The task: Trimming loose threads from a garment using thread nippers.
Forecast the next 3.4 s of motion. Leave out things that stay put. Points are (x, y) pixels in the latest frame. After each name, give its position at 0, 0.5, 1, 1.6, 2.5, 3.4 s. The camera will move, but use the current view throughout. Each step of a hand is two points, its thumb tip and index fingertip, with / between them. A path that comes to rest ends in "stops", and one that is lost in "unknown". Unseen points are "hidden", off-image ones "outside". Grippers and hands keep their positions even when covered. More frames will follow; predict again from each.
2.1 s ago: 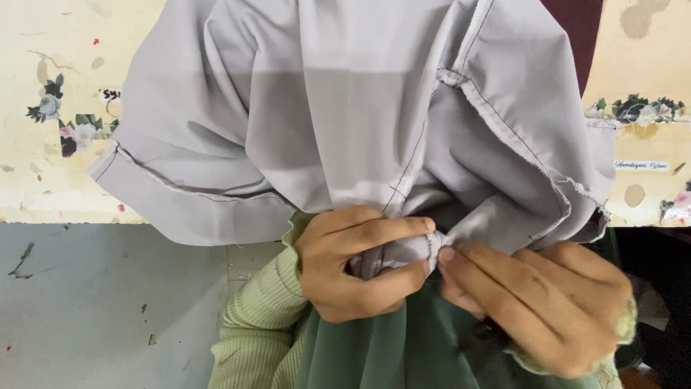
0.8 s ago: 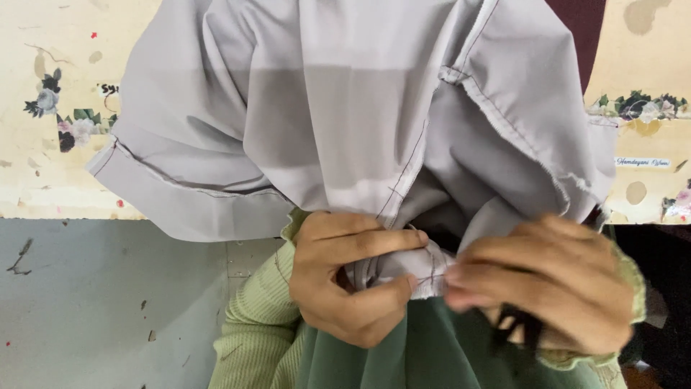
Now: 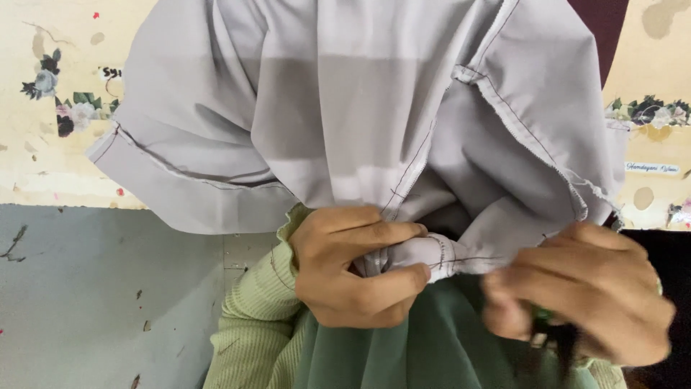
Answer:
maroon garment with light grey lining: (376, 121) (375, 115) (371, 114) (368, 113) (371, 110) (358, 121)
green thread nippers with black blades: (559, 333) (466, 299) (479, 305) (503, 242) (475, 249) (554, 288)
left hand: (403, 257)/(421, 271) (436, 245)/(417, 255) (430, 247)/(414, 259) (404, 240)/(410, 247) (384, 238)/(381, 240) (363, 195)/(353, 201)
right hand: (487, 281)/(499, 271) (447, 245)/(453, 237) (450, 252)/(449, 235) (475, 269)/(479, 225) (439, 260)/(454, 211) (515, 250)/(528, 231)

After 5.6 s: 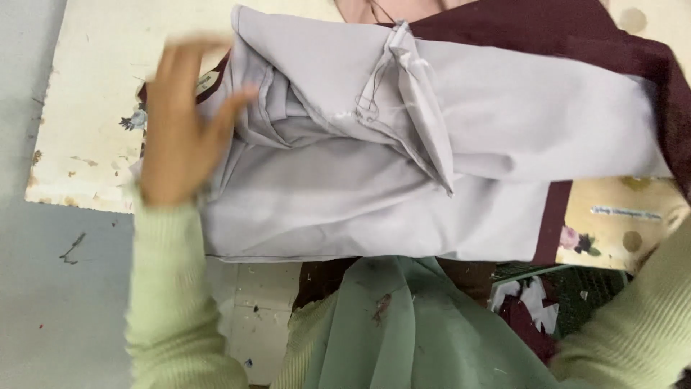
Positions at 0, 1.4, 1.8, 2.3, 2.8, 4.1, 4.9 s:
maroon garment with light grey lining: (394, 146) (419, 138) (426, 141) (439, 149) (429, 149) (414, 158) (409, 154)
green thread nippers with black blades: hidden (515, 216) (571, 72) (626, 222) (550, 208) (679, 236) (590, 237)
left hand: (261, 88)/(231, 43) (437, 195)/(473, 193) (463, 163)/(494, 150) (508, 199)/(509, 196) (475, 224)/(508, 202) (474, 246)/(466, 228) (462, 258)/(449, 240)
right hand: (661, 173)/(657, 175) (481, 203)/(492, 189) (524, 70)/(541, 71) (572, 176)/(571, 182) (540, 219)/(533, 188) (659, 218)/(642, 223) (605, 290)/(590, 277)

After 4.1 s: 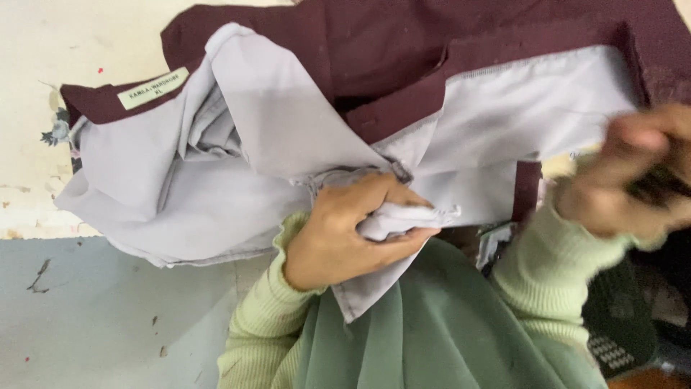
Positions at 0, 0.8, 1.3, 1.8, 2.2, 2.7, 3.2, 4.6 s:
green thread nippers with black blades: (659, 186) (565, 193) (498, 265) (527, 229) (478, 225) (504, 221) (487, 226) (500, 229)
left hand: (434, 229)/(420, 211) (423, 243)/(406, 225) (415, 227)/(388, 213) (412, 239)/(370, 209) (417, 240)/(374, 210) (393, 226)/(396, 247) (397, 240)/(398, 224) (403, 190)/(416, 182)
right hand: (635, 170)/(618, 174) (582, 249)/(567, 236) (432, 227)/(451, 212) (523, 244)/(535, 201) (469, 228)/(466, 214) (487, 234)/(494, 204) (468, 235)/(479, 232) (458, 208)/(459, 200)

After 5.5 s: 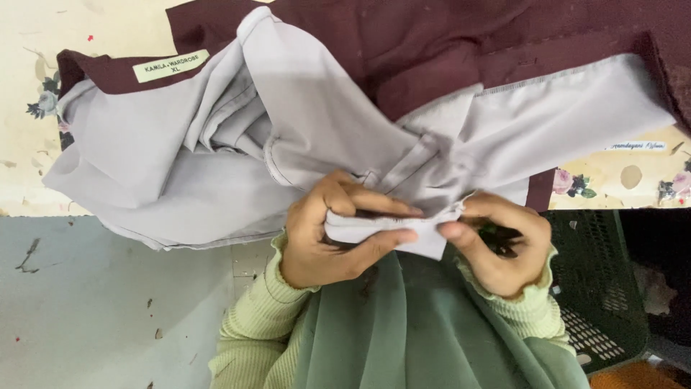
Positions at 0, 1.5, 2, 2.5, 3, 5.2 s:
green thread nippers with black blades: (499, 236) (535, 219) (568, 212) (475, 282) (504, 213) (530, 248)
left hand: (414, 241)/(354, 225) (427, 233)/(426, 227) (434, 233)/(433, 227) (417, 195)/(402, 157) (415, 185)/(421, 173) (427, 203)/(424, 198)
right hand: (446, 234)/(456, 213) (530, 225)/(534, 206) (516, 250)/(547, 184) (439, 293)/(432, 263) (479, 204)/(459, 191) (463, 246)/(521, 199)

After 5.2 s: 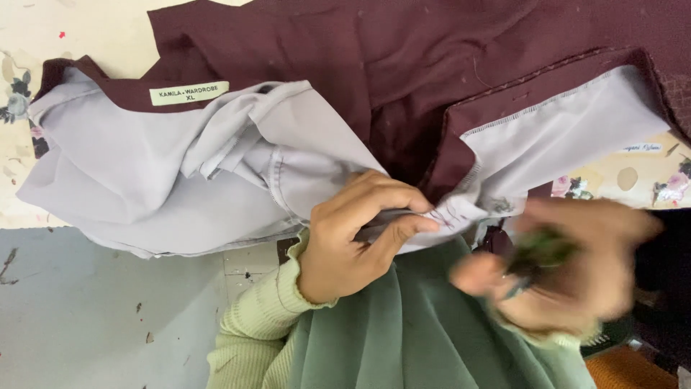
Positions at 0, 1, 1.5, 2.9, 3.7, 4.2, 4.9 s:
maroon garment with light grey lining: (351, 140) (351, 141) (343, 143) (327, 128) (279, 131) (279, 126) (325, 126)
green thread nippers with black blades: (534, 259) (503, 227) (507, 226) (438, 237) (326, 188) (319, 165) (394, 197)
left hand: (430, 219)/(426, 212) (428, 224)/(424, 215) (430, 230)/(424, 214) (347, 180)/(338, 164) (293, 194)/(292, 181) (218, 207)/(221, 202) (336, 197)/(337, 184)
right hand: (465, 257)/(524, 208) (482, 235)/(477, 222) (477, 224)/(477, 208) (384, 202)/(394, 195) (319, 184)/(339, 180) (319, 164)/(313, 152) (361, 190)/(358, 184)

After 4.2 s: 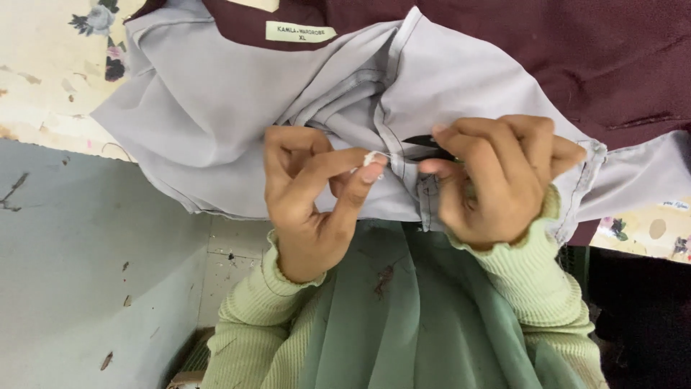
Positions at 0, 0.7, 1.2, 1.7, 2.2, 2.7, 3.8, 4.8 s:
maroon garment with light grey lining: (416, 103) (434, 117) (492, 144) (499, 144) (486, 145) (476, 142) (472, 138) (468, 143)
green thread nippers with black blades: (445, 149) (489, 198) (586, 280) (605, 274) (627, 329) (571, 256) (620, 327) (606, 309)
left hand: (372, 163)/(373, 160) (440, 185)/(438, 174) (506, 238)/(497, 234) (516, 240)/(511, 234) (507, 232)/(502, 228) (499, 237)/(500, 226) (505, 232)/(502, 228) (500, 240)/(490, 237)
right hand: (445, 148)/(442, 136) (454, 185)/(458, 177) (588, 290)/(582, 243) (537, 292)/(562, 253) (561, 318)/(559, 288) (545, 263)/(533, 227) (542, 289)/(550, 278) (600, 304)/(610, 300)

